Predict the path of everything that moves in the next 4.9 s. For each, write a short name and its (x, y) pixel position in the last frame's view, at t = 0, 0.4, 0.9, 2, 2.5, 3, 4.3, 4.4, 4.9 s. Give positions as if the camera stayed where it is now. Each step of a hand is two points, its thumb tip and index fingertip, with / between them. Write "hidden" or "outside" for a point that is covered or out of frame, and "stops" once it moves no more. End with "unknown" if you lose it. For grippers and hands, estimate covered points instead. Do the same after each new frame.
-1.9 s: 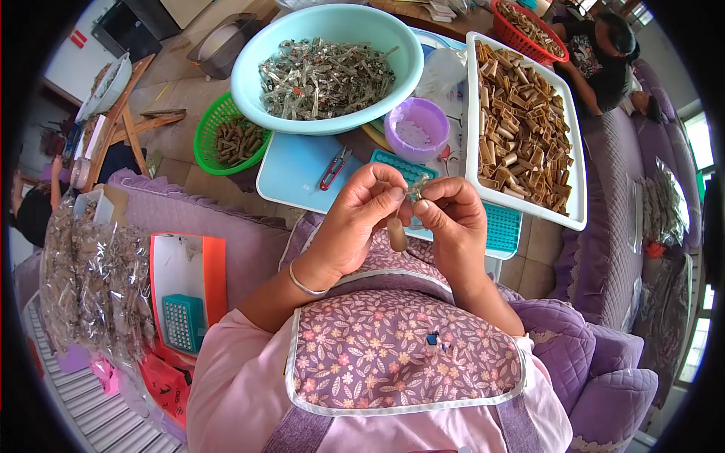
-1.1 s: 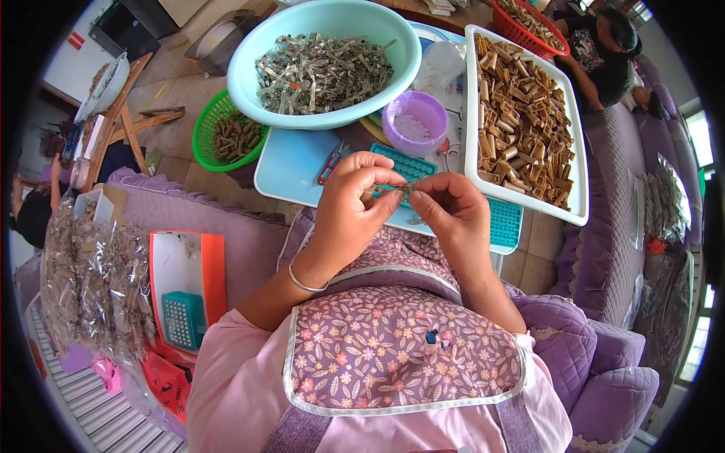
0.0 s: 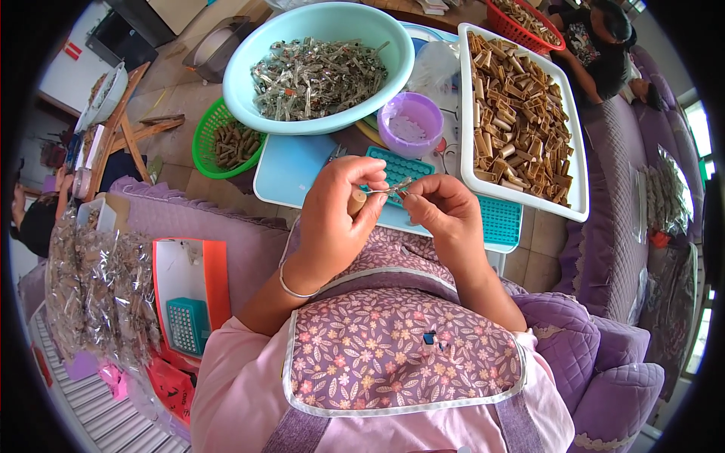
gold LED candle with clear tip: (358, 200) (374, 188) (374, 202) (360, 201) (361, 221) (368, 225) (352, 189) (329, 177) (197, 131)
small LED bulb with metal contact strips: (402, 195) (404, 199) (402, 207) (405, 197) (408, 193) (413, 195) (447, 204) (450, 196) (411, 188)
left hand: (379, 197)/(373, 162) (377, 194)/(379, 183) (375, 210)/(376, 216) (377, 194)/(375, 189) (367, 183)/(378, 195) (384, 201)/(382, 194) (363, 189)/(351, 180) (334, 179)/(321, 171) (187, 138)/(186, 139)
right hand: (410, 200)/(413, 198) (408, 208)/(415, 202) (406, 218)/(411, 207) (409, 206)/(417, 197) (416, 199)/(415, 199) (415, 201)/(421, 186) (437, 212)/(441, 213) (447, 196)/(454, 200) (409, 201)/(414, 190)

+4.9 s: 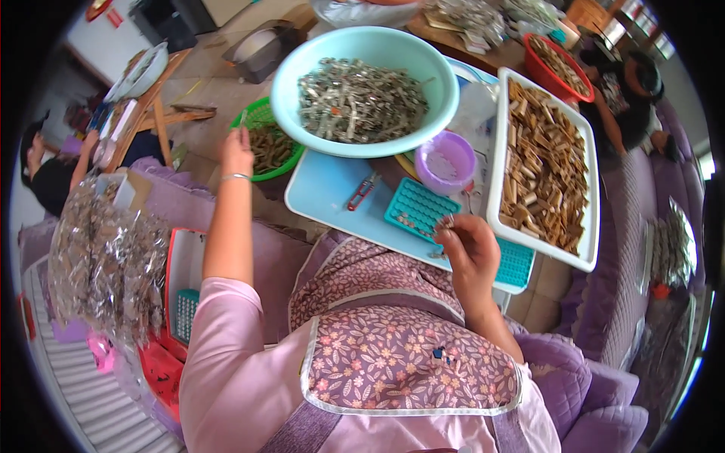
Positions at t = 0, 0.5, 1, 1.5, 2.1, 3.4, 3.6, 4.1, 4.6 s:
small LED bulb with metal contact strips: (446, 222) (436, 228) (444, 226) (436, 230) (489, 255) (485, 209) (478, 212) (453, 215) (436, 218)
gold plastic casing half: hidden hidden hidden hidden hidden (478, 204) (470, 206) (447, 210) (431, 214)
left hand: (231, 127)/(230, 127) (426, 229)/(436, 191) (435, 236)/(445, 214) (428, 237)/(440, 219) (517, 193)/(518, 195) (482, 222)/(485, 196) (474, 222)/(475, 198) (452, 225)/(459, 206) (433, 230)/(437, 209)
right hand: (442, 234)/(448, 224) (445, 229)/(440, 223) (449, 231)/(451, 230) (445, 237)/(451, 229) (492, 265)/(499, 261) (491, 216)/(492, 223) (485, 218)/(484, 226) (458, 222)/(460, 228) (442, 231)/(447, 229)

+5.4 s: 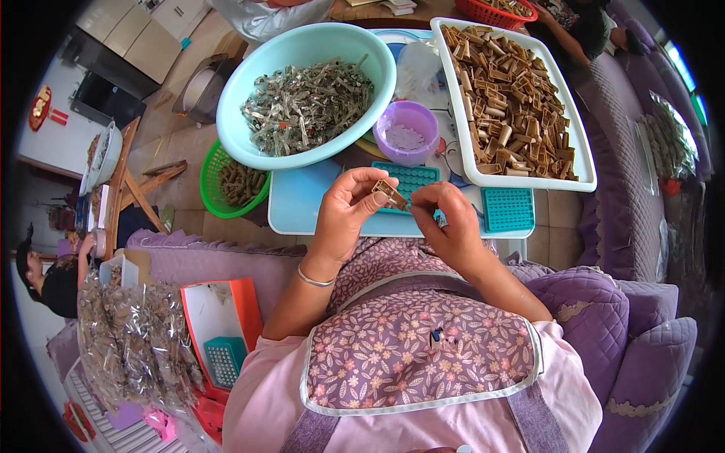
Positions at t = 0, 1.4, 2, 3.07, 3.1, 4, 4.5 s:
small LED bulb with metal contact strips: (397, 200) (383, 242) hidden hidden hidden hidden hidden
gold plastic casing half: (387, 193) (379, 224) (382, 229) (380, 227) (380, 227) (385, 236) (378, 225)
left hand: (386, 193)/(383, 175) (371, 213)/(374, 207) (377, 217)/(379, 211) (376, 216)/(378, 209) (375, 216)/(378, 209) (379, 225)/(381, 216) (371, 217)/(374, 207)
right hand: (413, 213)/(414, 198) (397, 200)/(388, 195) (390, 219)/(388, 212) (395, 209)/(392, 203) (396, 206)/(393, 200) (387, 224)/(389, 220) (401, 186)/(403, 168)

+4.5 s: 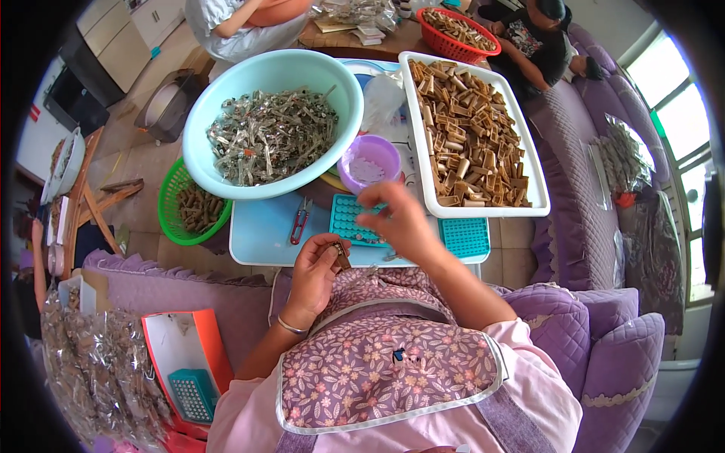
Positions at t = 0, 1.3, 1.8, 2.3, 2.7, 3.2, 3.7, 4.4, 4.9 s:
small LED bulb with metal contact strips: hidden (349, 242) (363, 204) hidden hidden hidden hidden (380, 251) (377, 278)
gold plastic casing half: (341, 256) (344, 254) (364, 212) (368, 213) (359, 214) (357, 222) (365, 231) (358, 232) (360, 243)
gold plastic casing cover: hidden hidden (428, 126) (376, 202) (364, 210) (362, 219) (366, 229) (360, 231) (362, 242)
left hand: (334, 249)/(336, 239) (338, 242)/(341, 233) (353, 198)/(356, 186) (367, 214)/(358, 194) (365, 219)/(353, 193) (371, 231)/(359, 204) (366, 236)/(359, 219) (339, 227)/(344, 207) (343, 235)/(355, 208)
right hand: (364, 218)/(366, 201) (428, 134)/(428, 131) (423, 142)/(429, 131) (394, 205)/(394, 193) (376, 223)/(380, 213) (376, 233)/(375, 218) (372, 242)/(372, 220) (513, 436)/(504, 443) (520, 419)/(505, 422)

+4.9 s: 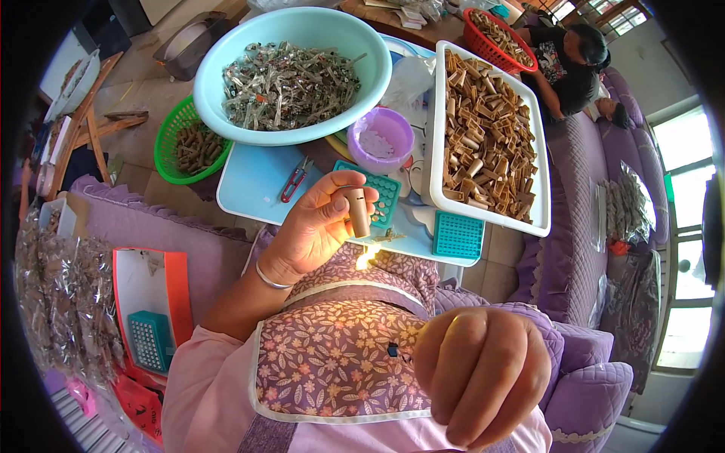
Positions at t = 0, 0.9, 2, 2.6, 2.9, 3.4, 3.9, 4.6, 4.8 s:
small LED bulb with metal contact strips: (366, 254) (351, 259) (350, 251) hidden hidden hidden hidden hidden hidden
gold plastic casing half: (357, 213) (355, 221) (348, 221) (174, 142) hidden hidden hidden hidden hidden
gold plastic casing cover: (359, 213) (356, 221) (349, 221) (174, 141) hidden hidden hidden hidden hidden
gold plastic casing half: hidden hidden hidden hidden (472, 128) (407, 183) (345, 235) (327, 208) (319, 183)
left hand: (342, 200)/(360, 175) (343, 206)/(357, 193) (342, 210)/(344, 195) (169, 145)/(165, 142) (190, 133)/(171, 128) (306, 193)/(306, 175) (351, 234)/(354, 223) (328, 206)/(329, 190) (319, 178)/(316, 165)
right hand: (503, 439)/(485, 440) (382, 214)/(387, 206) (361, 213)/(363, 204) (451, 142)/(458, 140) (464, 134)/(472, 127) (303, 116)/(299, 108) (288, 86)/(278, 79) (376, 44)/(371, 35) (368, 54)/(369, 48)

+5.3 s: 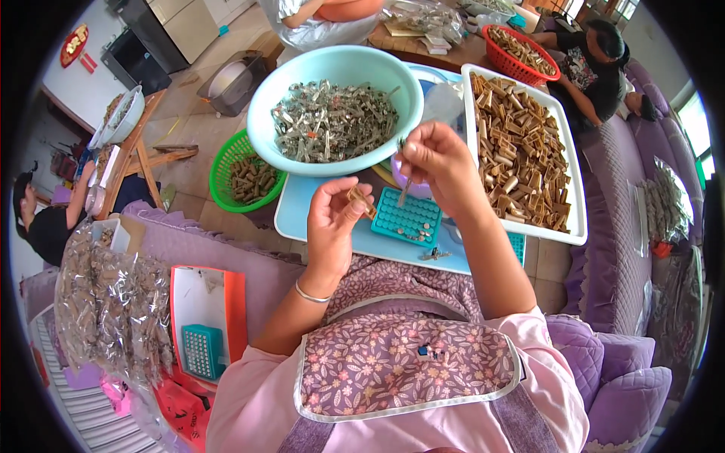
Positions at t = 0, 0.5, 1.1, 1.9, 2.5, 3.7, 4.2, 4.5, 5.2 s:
gold plastic casing half: (361, 203) (392, 214) (386, 215) (390, 226) (389, 220) (379, 237) (389, 247) (389, 249) (395, 252)
small LED bulb with metal contact strips: (404, 164) (400, 216) (393, 218) (395, 225) (399, 225) (385, 252) hidden hidden hidden
left hand: (361, 199)/(354, 182) (401, 229)/(391, 204) (396, 226)/(389, 206) (397, 235)/(393, 211) (387, 225)/(384, 204) (371, 230)/(376, 220) (383, 237)/(387, 229) (385, 239)/(387, 231) (392, 242)/(396, 236)
right hand: (408, 146)/(407, 141) (406, 221)/(411, 215) (403, 233)/(401, 219) (406, 235)/(404, 222) (408, 236)/(405, 216) (409, 231)/(408, 223) (396, 236)/(399, 230) (410, 232)/(407, 225) (414, 232)/(415, 229)

